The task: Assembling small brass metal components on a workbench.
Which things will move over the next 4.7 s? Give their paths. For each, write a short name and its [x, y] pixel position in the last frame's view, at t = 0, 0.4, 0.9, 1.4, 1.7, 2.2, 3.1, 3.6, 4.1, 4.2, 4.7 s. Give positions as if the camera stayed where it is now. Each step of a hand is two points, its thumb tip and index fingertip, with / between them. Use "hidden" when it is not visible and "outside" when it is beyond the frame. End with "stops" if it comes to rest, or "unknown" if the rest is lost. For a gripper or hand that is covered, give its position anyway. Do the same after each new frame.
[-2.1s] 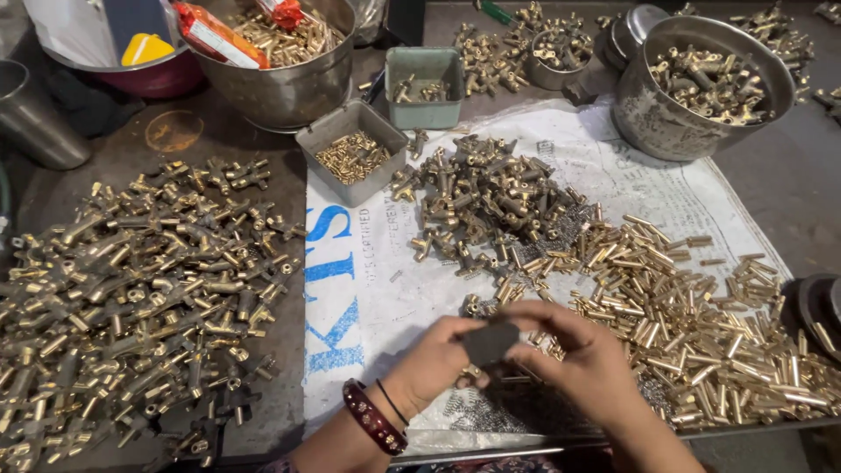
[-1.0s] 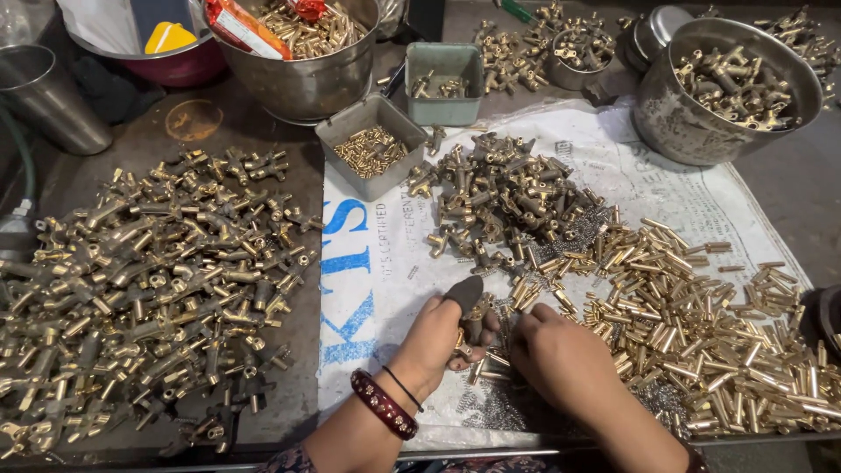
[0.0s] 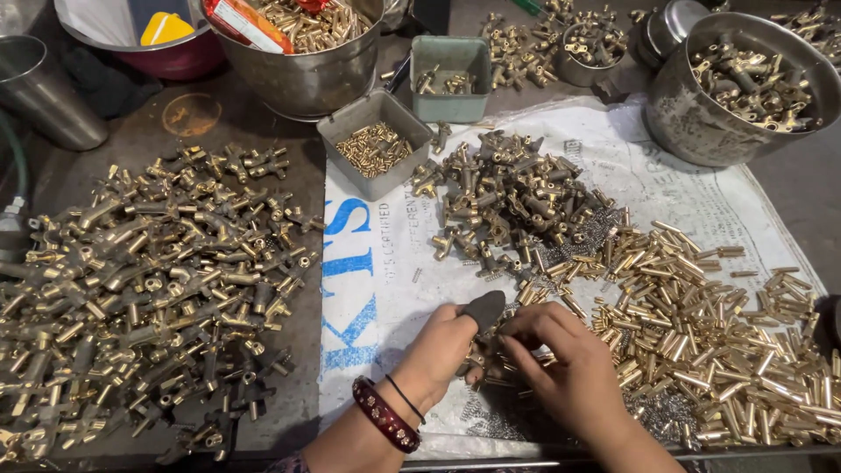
brass valve body: [481, 352] [483, 338] [467, 301] [461, 295] [452, 285] hidden hidden hidden hidden hidden hidden
brass valve body: hidden hidden hidden hidden hidden [471, 297] [489, 311] [489, 312] [510, 339] [511, 342] [495, 375]
left hand: [481, 312]/[490, 320] [488, 301]/[504, 323] [498, 312]/[490, 280] [495, 303]/[481, 288] [468, 310]/[469, 276] [487, 314]/[488, 296] [509, 325]/[516, 312] [511, 328]/[518, 320] [518, 364]/[518, 334] [526, 363]/[530, 335] [517, 353]/[523, 361]
right hand: [509, 346]/[514, 330] [526, 281]/[529, 254] [515, 279]/[516, 263] [523, 270]/[516, 260] [496, 285]/[489, 272] [509, 278]/[507, 248] [628, 271]/[623, 252] [608, 279]/[618, 262] [556, 326]/[543, 314] [547, 333]/[540, 331] [542, 352]/[548, 337]

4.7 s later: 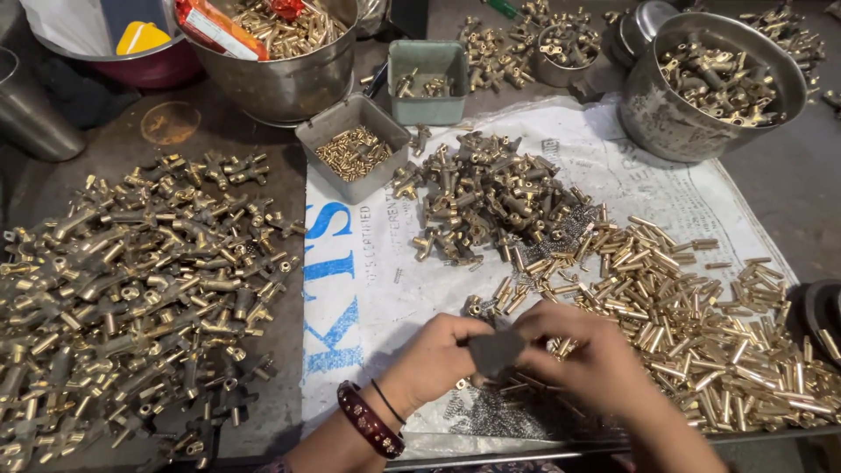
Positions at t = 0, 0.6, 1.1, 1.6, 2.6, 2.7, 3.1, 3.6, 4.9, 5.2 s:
brass valve body: [478, 374] [466, 346] [462, 346] [460, 349] [233, 253] [207, 242] hidden hidden hidden hidden
left hand: [499, 353]/[506, 361] [473, 313]/[490, 321] [459, 313]/[479, 326] [458, 318]/[472, 329] [337, 293]/[348, 263] [226, 253]/[211, 224] [417, 263]/[409, 241] [499, 244]/[499, 244] [436, 268]/[437, 243] [176, 247]/[153, 194]
right hand: [524, 351]/[529, 336] [568, 277]/[573, 263] [486, 341]/[484, 324] [483, 345]/[484, 331] [586, 334]/[590, 318] [627, 343]/[628, 329] [631, 360]/[635, 352] [611, 372]/[611, 360] [627, 362]/[629, 348] [626, 363]/[629, 349]

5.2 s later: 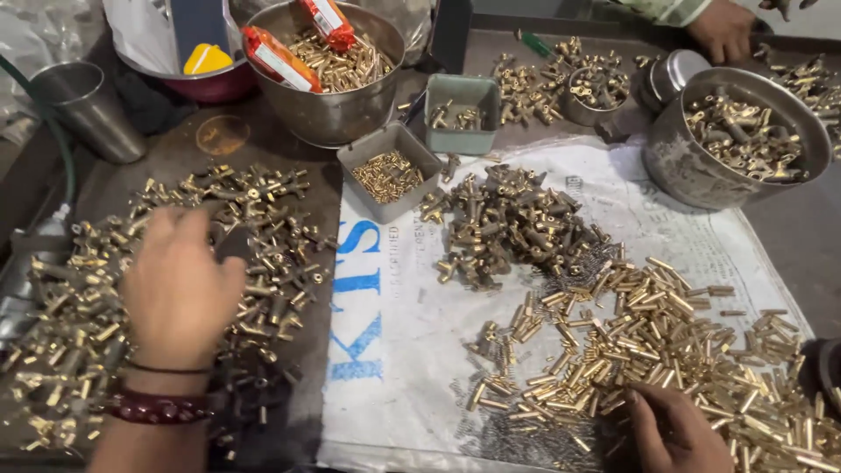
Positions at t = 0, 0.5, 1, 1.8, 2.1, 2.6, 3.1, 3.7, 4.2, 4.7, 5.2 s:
brass valve body: hidden [449, 264] [435, 296] [492, 333] [498, 342] [517, 374] [504, 382] [478, 354] [481, 366] [476, 366] hidden
left hand: [228, 254]/[213, 206] [440, 279]/[439, 261] [433, 306]/[437, 291] [510, 360]/[520, 350] [509, 352]/[509, 342] [521, 390]/[527, 369] [516, 360]/[518, 384] [480, 306]/[491, 358] [478, 341]/[494, 352] [482, 341]/[480, 366] [488, 342]/[508, 328]
right hand: [635, 399]/[638, 386] [524, 313]/[523, 295] [497, 300]/[498, 289] [616, 316]/[616, 309] [598, 342]/[605, 330] [558, 355]/[552, 345] [534, 379]/[532, 356] [544, 364]/[549, 350] [502, 361]/[509, 339] [553, 266]/[560, 252] [528, 280]/[530, 263]

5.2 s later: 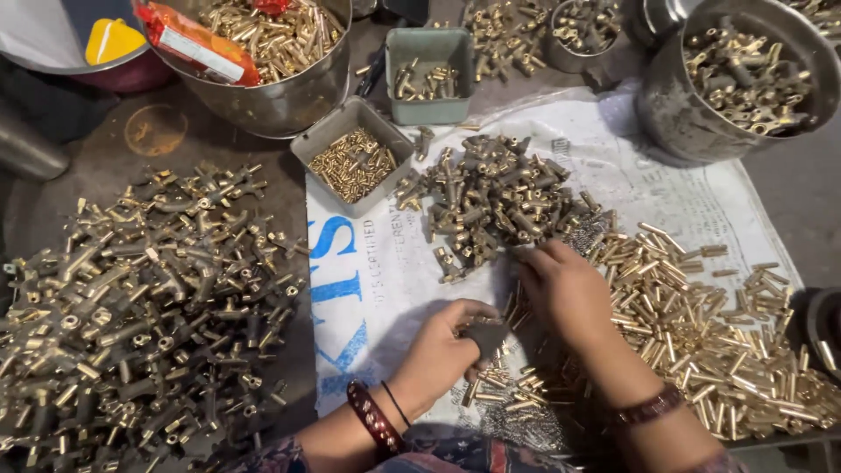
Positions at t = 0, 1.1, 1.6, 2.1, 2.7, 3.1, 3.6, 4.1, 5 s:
brass valve body: hidden [498, 358] [474, 324] [488, 351] [473, 378] [457, 357] [449, 340] [448, 346] [431, 348]
left hand: [484, 337]/[504, 319] [499, 381]/[513, 362] [477, 340]/[488, 337] [485, 369]/[493, 369] [485, 359]/[487, 374] [471, 320]/[486, 347] [450, 292]/[469, 337] [448, 315]/[466, 324] [450, 296]/[481, 315]
right hand: [522, 268]/[522, 249] [527, 321]/[510, 295] [529, 324]/[517, 301] [519, 353]/[507, 334] [501, 356]/[501, 341] [568, 321]/[562, 306] [528, 313]/[534, 300] [467, 340]/[469, 326] [512, 293]/[519, 270]

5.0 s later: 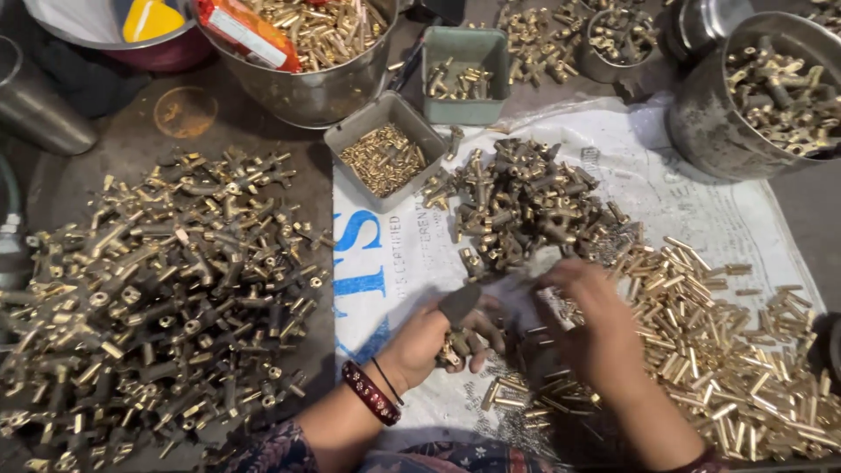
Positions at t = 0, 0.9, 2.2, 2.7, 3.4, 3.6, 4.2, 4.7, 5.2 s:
brass valve body: hidden [477, 314] [495, 343] [497, 352] [485, 357] [482, 351] [472, 344] [478, 348] hidden
left hand: [475, 297]/[505, 317] [491, 330]/[499, 313] [501, 370]/[514, 357] [502, 375]/[506, 361] [497, 330]/[505, 356] [494, 323]/[504, 352] [472, 312]/[487, 328] [486, 320]/[492, 341] [475, 326]/[492, 297]
right hand: [538, 298]/[547, 275] [507, 316]/[506, 297] [570, 334]/[560, 305] [524, 351]/[523, 331] [589, 319]/[586, 305] [558, 327]/[554, 309] [494, 341]/[502, 330] [551, 283]/[559, 272] [511, 311]/[502, 292]

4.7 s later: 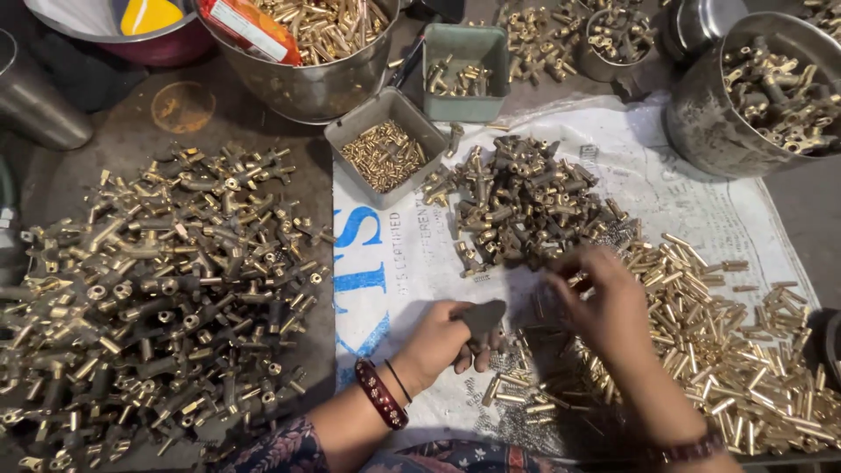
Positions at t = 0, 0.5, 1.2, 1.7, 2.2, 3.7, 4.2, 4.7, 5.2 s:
brass valve body: hidden [489, 290] [470, 322] [468, 302] [485, 332] [467, 327] [469, 335] stops
left hand: [486, 317]/[492, 338] [475, 322]/[492, 293] [470, 336]/[487, 311] [481, 315]/[487, 302] [491, 346]/[495, 329] [473, 289]/[485, 327] [470, 304]/[481, 319] [470, 302]/[484, 318] [472, 313]/[492, 313]
right hand: [551, 279]/[559, 268] [511, 307]/[501, 289] [490, 330]/[490, 312] [534, 315]/[546, 302] [517, 320]/[507, 312] [505, 324]/[505, 309] [492, 337]/[492, 321] [486, 336]/[497, 326] [538, 278]/[527, 253]

